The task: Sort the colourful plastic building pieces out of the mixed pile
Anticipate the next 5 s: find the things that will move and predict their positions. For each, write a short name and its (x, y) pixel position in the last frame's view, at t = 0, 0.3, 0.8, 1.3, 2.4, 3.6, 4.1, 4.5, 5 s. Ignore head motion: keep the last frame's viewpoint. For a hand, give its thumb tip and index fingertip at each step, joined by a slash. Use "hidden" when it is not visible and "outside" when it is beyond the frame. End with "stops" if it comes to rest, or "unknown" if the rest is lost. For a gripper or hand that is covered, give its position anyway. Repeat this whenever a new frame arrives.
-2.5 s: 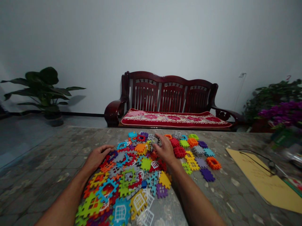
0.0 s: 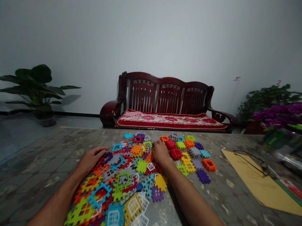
grey lattice building piece: hidden hidden (154, 146) (155, 146) (154, 148) (153, 152) (153, 152) (164, 137) (175, 132)
right hand: (155, 149)/(154, 146) (156, 149)/(154, 146) (160, 148)/(154, 143) (158, 152)/(155, 140) (149, 154)/(154, 147) (153, 159)/(150, 147) (154, 159)/(151, 145) (165, 144)/(164, 132) (175, 136)/(175, 127)

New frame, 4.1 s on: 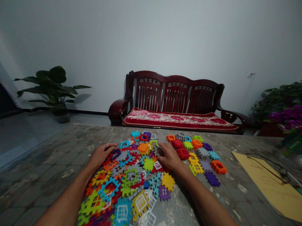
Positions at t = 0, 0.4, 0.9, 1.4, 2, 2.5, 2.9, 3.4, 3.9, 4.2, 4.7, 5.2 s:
grey lattice building piece: (159, 151) (171, 136) (182, 132) (181, 134) stops
mixed pile of colourful building pieces: (131, 174) (131, 174) (131, 174) (131, 174) (131, 174) (131, 174) (131, 174) (130, 175) (127, 179) (127, 181) (128, 179) (132, 173)
left hand: (115, 147)/(117, 147) (115, 147)/(117, 147) (115, 147)/(117, 147) (116, 147)/(117, 147) (115, 147)/(117, 147) (116, 147)/(117, 147) (116, 148)/(118, 146) (117, 145)/(119, 145) (117, 144)/(119, 144) (119, 149)/(122, 147) outside/(107, 177) (128, 212)/(133, 176)
right hand: (160, 157)/(157, 144) (171, 143)/(170, 131) (182, 136)/(182, 126) (182, 139)/(181, 128) (185, 140)/(178, 129) (184, 140)/(179, 128) (170, 158)/(162, 146) (163, 162)/(157, 150) (152, 167)/(151, 156) (142, 198)/(139, 170) (130, 216)/(127, 184) (137, 187)/(132, 176)

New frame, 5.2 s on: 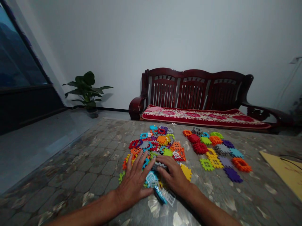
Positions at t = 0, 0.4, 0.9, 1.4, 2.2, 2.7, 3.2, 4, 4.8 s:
left hand: (151, 188)/(154, 161) (160, 156)/(164, 140) (168, 225)/(182, 186) (175, 171)/(180, 154) (135, 138)/(132, 130) (148, 129)/(147, 128) unknown
right hand: (159, 169)/(155, 160) (168, 153)/(166, 146) (176, 150)/(173, 144) (180, 147)/(176, 144) (181, 148)/(177, 144) (185, 145)/(181, 143) (182, 146)/(178, 144) (181, 149)/(177, 144) (183, 149)/(179, 145)

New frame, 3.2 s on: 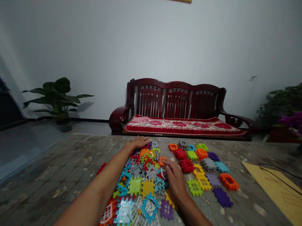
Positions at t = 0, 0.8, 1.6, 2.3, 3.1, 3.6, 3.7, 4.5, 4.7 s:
mixed pile of colourful building pieces: (133, 182) (135, 182) (129, 185) (133, 187) stops
right hand: (167, 166)/(163, 164) (167, 170)/(162, 164) (169, 170)/(164, 164) (168, 173)/(164, 168) (170, 171)/(168, 166) (170, 171)/(167, 167) (170, 171)/(167, 167) (153, 180)/(155, 176) (156, 179)/(156, 179)

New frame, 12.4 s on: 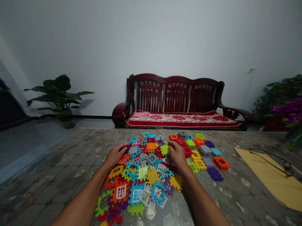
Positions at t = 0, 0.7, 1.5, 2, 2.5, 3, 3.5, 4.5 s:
solid lime green building piece: (165, 149) (166, 151) (164, 150) (164, 151) (179, 137) (190, 141) stops
right hand: (171, 147)/(167, 142) (167, 158)/(164, 144) (167, 157)/(163, 147) (165, 156)/(164, 150) (178, 142)/(179, 133) (193, 146)/(191, 138) (192, 146)/(188, 138) (195, 144)/(189, 136)

